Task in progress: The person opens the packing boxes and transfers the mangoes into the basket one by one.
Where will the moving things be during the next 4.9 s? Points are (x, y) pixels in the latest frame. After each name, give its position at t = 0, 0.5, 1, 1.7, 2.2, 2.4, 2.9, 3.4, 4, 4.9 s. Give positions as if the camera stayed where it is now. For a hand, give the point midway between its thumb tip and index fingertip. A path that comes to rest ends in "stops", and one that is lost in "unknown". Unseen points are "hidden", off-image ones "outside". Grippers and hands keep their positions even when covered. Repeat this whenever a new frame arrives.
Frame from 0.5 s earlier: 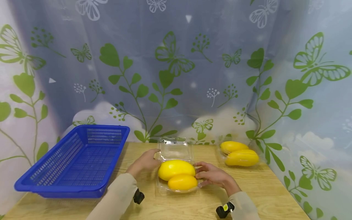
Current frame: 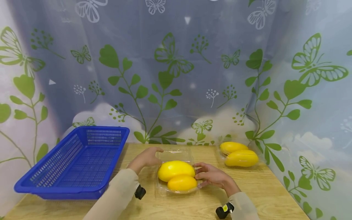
left hand: (164, 155) (174, 163) (175, 166) (175, 165) (174, 166) (174, 167) (174, 167) (176, 165) stops

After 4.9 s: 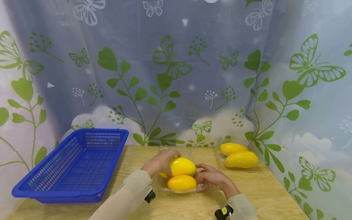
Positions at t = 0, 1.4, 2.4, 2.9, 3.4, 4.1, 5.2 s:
large yellow mango: (178, 167) (171, 165) (163, 163) (158, 161) (155, 162) (150, 159) (133, 152)
left hand: (176, 165) (171, 161) (165, 158) (160, 157) (157, 157) (152, 154) (136, 147)

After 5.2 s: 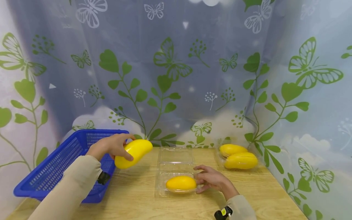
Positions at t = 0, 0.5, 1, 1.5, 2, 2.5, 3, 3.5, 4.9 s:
large yellow mango: (134, 153) (130, 150) (121, 147) (115, 145) (107, 145) (103, 145) (99, 146) (96, 147) (88, 152)
left hand: (137, 148) (133, 145) (125, 142) (119, 140) (111, 140) (107, 140) (103, 141) (100, 142) (91, 148)

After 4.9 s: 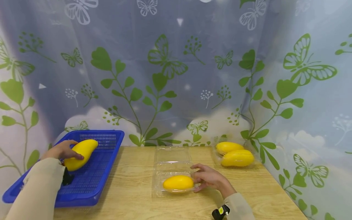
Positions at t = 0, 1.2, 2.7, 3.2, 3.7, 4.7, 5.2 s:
left hand: (85, 149) (85, 151) (84, 150) (86, 147) (103, 135) (141, 138) (153, 144)

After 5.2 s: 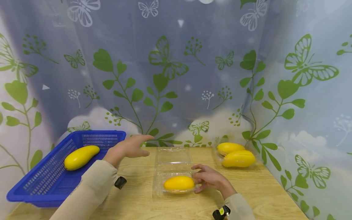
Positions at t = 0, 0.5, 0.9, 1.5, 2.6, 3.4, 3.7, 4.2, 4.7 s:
left hand: (154, 144) (162, 150) (165, 154) (171, 161) (180, 169) (181, 172) (182, 174) (184, 176) (184, 177)

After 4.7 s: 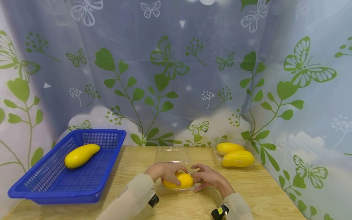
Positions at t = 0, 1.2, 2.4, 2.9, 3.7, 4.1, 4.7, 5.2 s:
small orange-yellow mango: (179, 181) (177, 176) (171, 172) (167, 170) (162, 168) (160, 167) (154, 166) (150, 164)
left hand: (184, 176) (182, 172) (176, 168) (173, 165) (167, 164) (166, 163) (161, 161) (157, 159)

